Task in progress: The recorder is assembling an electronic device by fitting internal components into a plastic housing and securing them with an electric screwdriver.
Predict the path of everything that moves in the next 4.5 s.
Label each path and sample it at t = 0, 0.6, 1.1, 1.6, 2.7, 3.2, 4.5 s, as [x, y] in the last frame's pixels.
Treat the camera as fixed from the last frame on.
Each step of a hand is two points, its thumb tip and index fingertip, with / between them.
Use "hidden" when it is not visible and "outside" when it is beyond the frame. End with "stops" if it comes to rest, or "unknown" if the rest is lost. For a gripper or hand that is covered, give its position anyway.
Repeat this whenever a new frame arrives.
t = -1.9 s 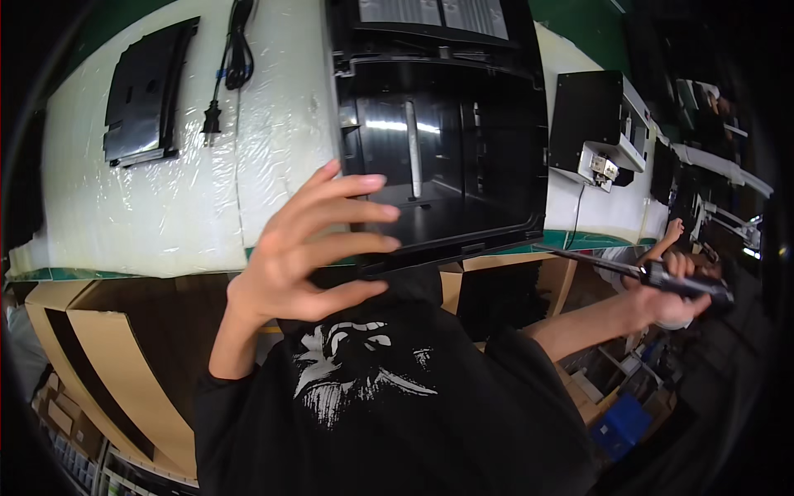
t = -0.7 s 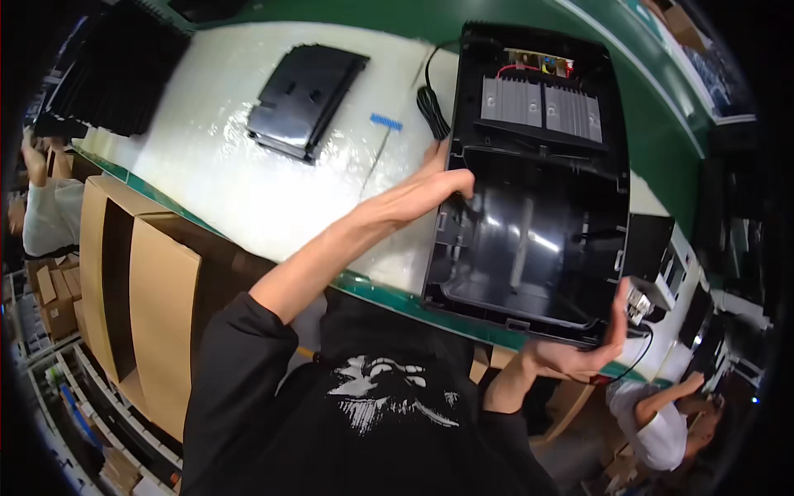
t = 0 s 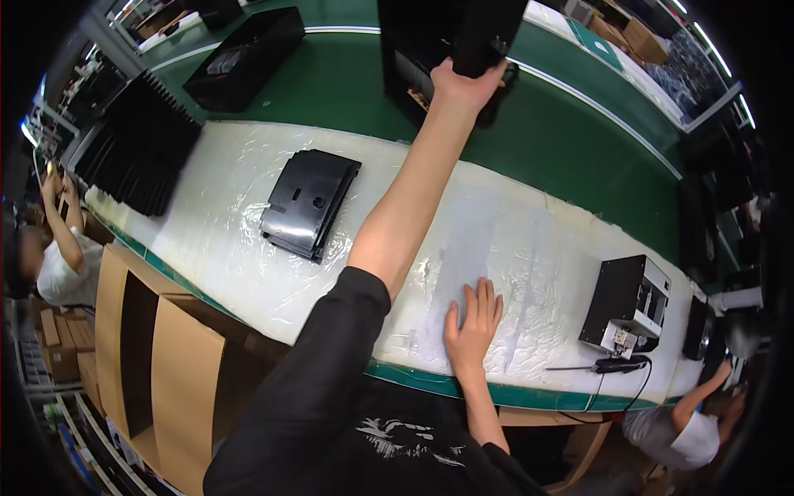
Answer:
black plastic housing with heat sinks: [447, 43] [458, 64] stops
left hand: [455, 60]/[475, 44] [401, 153]/[416, 132] [401, 195]/[412, 176] [429, 211]/[438, 197] [604, 401]/[623, 400] [605, 404]/[623, 399] [594, 406]/[606, 393]
right hand: [459, 304]/[472, 287] [459, 304]/[470, 287] [455, 306]/[467, 290] [439, 295]/[463, 286] [479, 468]/[477, 488] [469, 473]/[470, 486] outside/[498, 495]

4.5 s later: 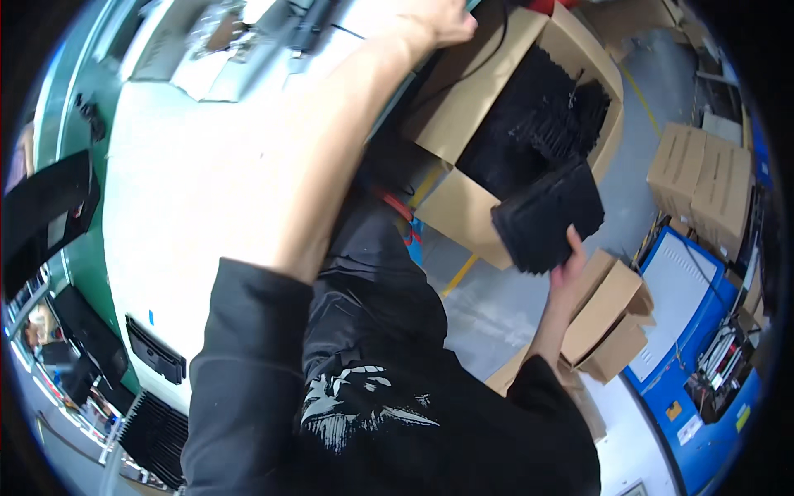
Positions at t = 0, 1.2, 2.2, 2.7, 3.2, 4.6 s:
stack of black plastic panels: [548, 217] [141, 356] stops
left hand: [468, 27]/outside [184, 229]/[191, 217] [181, 237]/[187, 224] [189, 235]/[193, 223] [186, 243]/[192, 231] [415, 25]/outside
right hand: [569, 227]/[563, 214] [130, 346]/[135, 327] [138, 356]/[132, 304] [140, 358]/[128, 303] [193, 274]/[181, 233] [488, 97]/[508, 95]

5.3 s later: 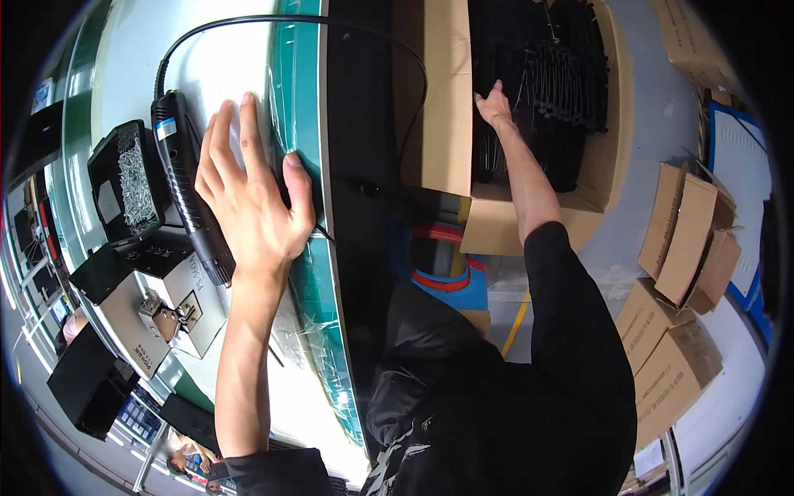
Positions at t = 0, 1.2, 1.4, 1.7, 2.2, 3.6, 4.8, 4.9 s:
stack of black plastic panels: [499, 84] [507, 82] [590, 72] [514, 81] [554, 266] [269, 443] [264, 426] [262, 425]
left hand: [289, 159]/[248, 96] [291, 166]/[252, 102] [305, 161]/[262, 96] [303, 161]/[257, 95] [292, 144]/[261, 107] [230, 421]/[231, 419] [231, 413]/[224, 408] [231, 411]/[224, 407]
right hand: [474, 92]/[499, 80] [518, 87]/[547, 80] [544, 90]/[567, 84] [544, 95]/[566, 87] [581, 270]/[595, 214] [258, 406]/[252, 389] [227, 399]/[222, 380] [223, 399]/[218, 380]

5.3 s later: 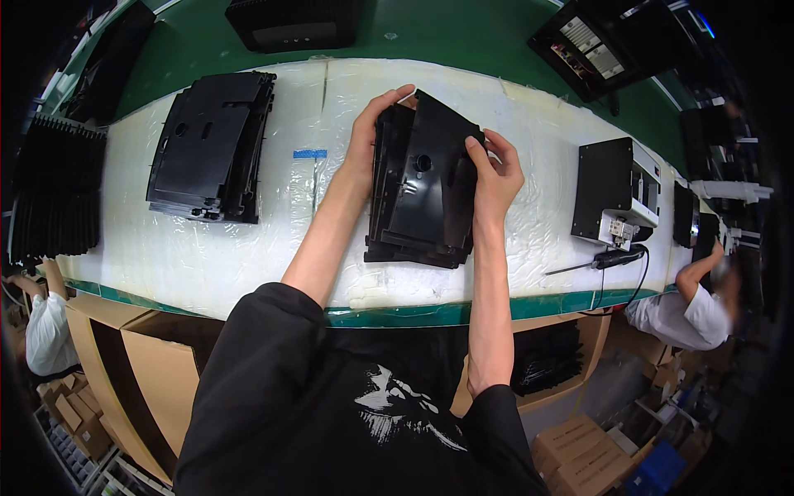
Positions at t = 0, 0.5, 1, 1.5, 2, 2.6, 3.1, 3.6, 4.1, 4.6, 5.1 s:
stack of black plastic panels: [211, 144] [211, 144] [211, 144] [211, 144] [211, 144] [211, 144] [211, 144] [211, 144] [211, 144] [211, 144] [223, 167]
stack of black plastic panels: [424, 180] [430, 190] [417, 185] [470, 168] [457, 161] [449, 175] [325, 94] [178, 141] [188, 146] [193, 136] [194, 138]
left hand: [391, 93]/[416, 91] [385, 101]/[388, 91] [410, 114]/[413, 103] [400, 104]/[407, 77] [409, 115]/[431, 97] [404, 109]/[440, 105] [388, 117]/[406, 100] [408, 106]/[428, 116] [416, 114]/[427, 119] [167, 232]/[191, 212] [151, 143]/[170, 141]
right hand: [474, 141]/[488, 132] [480, 180]/[500, 183] [446, 173]/[479, 167] [467, 197]/[500, 159] [467, 192]/[501, 130] [473, 205]/[487, 149] [362, 63]/[403, 40] [190, 96]/[217, 81] [218, 95]/[245, 95] [256, 87]/[289, 74] [258, 99]/[285, 89]

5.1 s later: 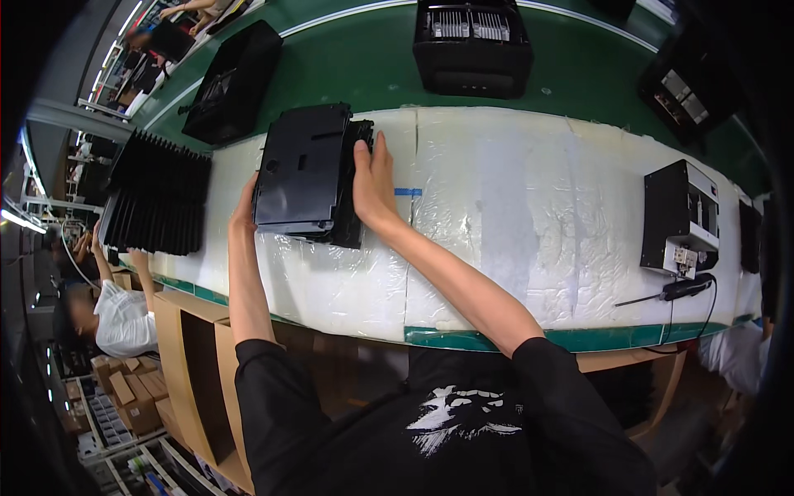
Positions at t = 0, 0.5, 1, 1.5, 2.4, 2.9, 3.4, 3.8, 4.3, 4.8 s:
small stack of black plastic panels: [337, 229] [331, 226] [349, 210] stops
stack of black plastic panels: [329, 198] [324, 199] [337, 182] stops
black plastic housing with heat sinks and red wires: [471, 43] [471, 43] [471, 43] [471, 43] [471, 43] [471, 43] [471, 43] [471, 43] [471, 43] [548, 34]
left hand: [260, 171]/[277, 171] [273, 173]/[275, 158] [202, 251]/[211, 219] [487, 183]/[498, 165] [527, 196]/[527, 189] [531, 199]/[528, 193] [524, 204]/[522, 197] [524, 201]/[523, 195] [523, 195]/[520, 187] [515, 171]/[515, 165]
right hand: [361, 143]/[382, 135] [342, 147]/[372, 136] [545, 138]/[536, 136] [544, 156]/[538, 151] [529, 163]/[524, 162] [537, 163]/[532, 162] [524, 167]/[521, 168] [526, 167]/[521, 169] [557, 87]/[563, 57] [573, 65]/[563, 43]

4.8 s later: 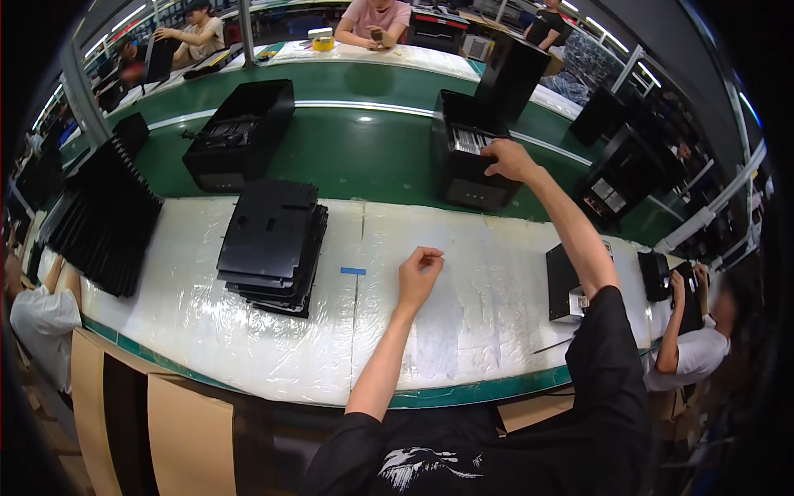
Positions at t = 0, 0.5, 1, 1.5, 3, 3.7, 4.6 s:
black plastic housing with heat sinks and red wires: [475, 149] [474, 259] [471, 301] stops
bundled black power cord: hidden hidden [481, 275] [488, 271] [566, 282] [608, 347] [518, 381]
left hand: [440, 259]/[439, 255] [379, 241]/[382, 229] [376, 244]/[377, 231] [375, 249]/[374, 238] [515, 371]/[512, 358] [514, 356]/[524, 346] [506, 381]/[513, 366]
right hand: [491, 174]/[486, 156] [488, 355]/[484, 344] [505, 276]/[507, 262] [507, 285]/[502, 262] [579, 256]/[599, 255] [640, 348]/[651, 300] [519, 383]/[520, 388]

